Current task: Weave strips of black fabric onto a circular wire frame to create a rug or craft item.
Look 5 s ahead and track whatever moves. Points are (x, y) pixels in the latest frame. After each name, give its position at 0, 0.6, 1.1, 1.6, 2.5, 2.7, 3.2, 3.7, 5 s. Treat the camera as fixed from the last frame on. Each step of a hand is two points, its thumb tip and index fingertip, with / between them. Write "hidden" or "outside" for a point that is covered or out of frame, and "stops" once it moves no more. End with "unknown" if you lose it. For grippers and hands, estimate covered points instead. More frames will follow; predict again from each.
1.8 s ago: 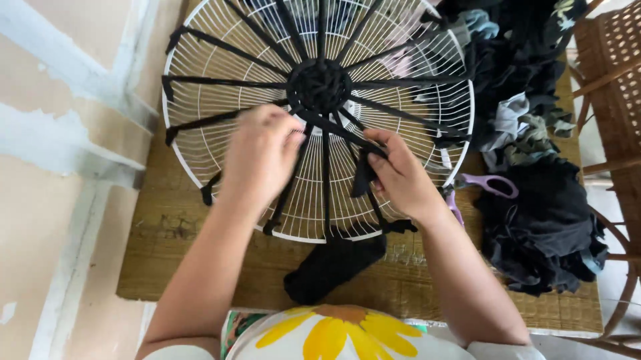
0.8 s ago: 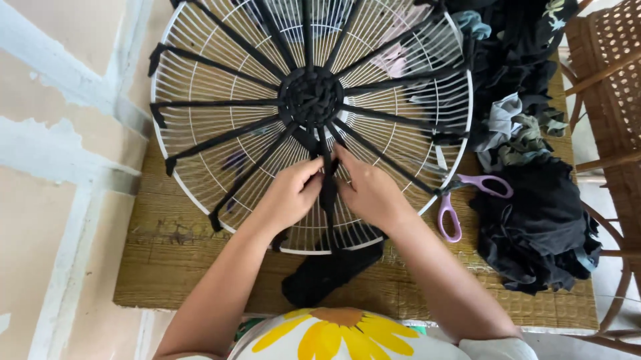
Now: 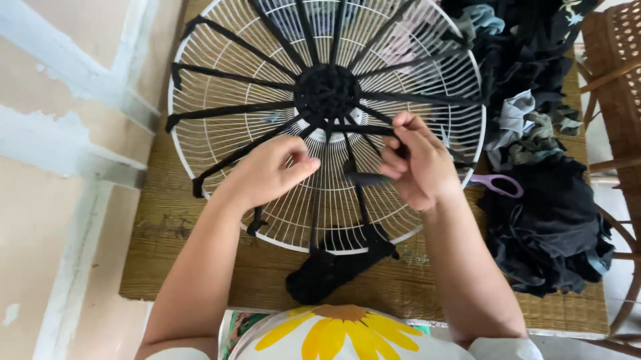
black fabric weaving strip: (381, 135) (356, 158) (369, 141) (321, 179) (325, 178) (355, 162) (338, 168) (376, 146) (320, 169)
left hand: (306, 168)/(297, 170) (317, 168)/(300, 161) (303, 145)/(293, 135) (314, 169)/(319, 143) (315, 205)/(337, 185) (308, 192)/(341, 171) (311, 167)/(303, 144) (308, 157)/(303, 134) (311, 204)/(324, 184)
right hand: (398, 129)/(394, 125) (365, 157)/(355, 145) (382, 141)/(373, 133) (340, 215)/(320, 179) (345, 196)/(340, 183) (362, 177)/(357, 168) (345, 179)/(338, 156) (390, 156)/(383, 140) (376, 182)/(369, 170)

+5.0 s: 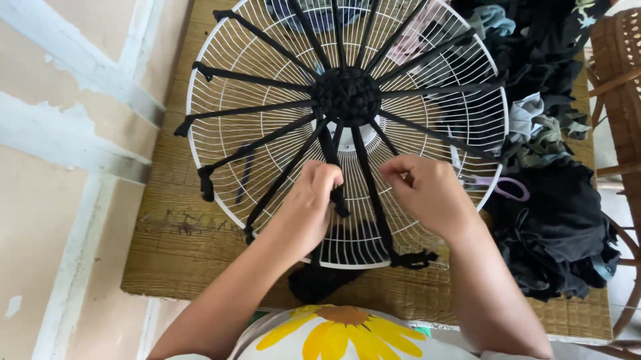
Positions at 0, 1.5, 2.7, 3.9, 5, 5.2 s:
round white wire frame with black fabric spokes: (346, 97) (357, 83) (362, 88) (358, 86) (334, 77) (332, 78)
black fabric weaving strip: (332, 165) (386, 130) (372, 147) (375, 125) (354, 122) (355, 125)
left hand: (321, 200)/(336, 180) (312, 147)/(322, 125) (281, 145)/(307, 139) (371, 134)/(367, 129) (352, 127)/(350, 120) (353, 131)/(350, 120)
right hand: (387, 179)/(380, 167) (413, 143)/(407, 137) (390, 166)/(386, 147) (392, 135)/(391, 125) (483, 132)/(494, 116) (478, 131)/(488, 130)

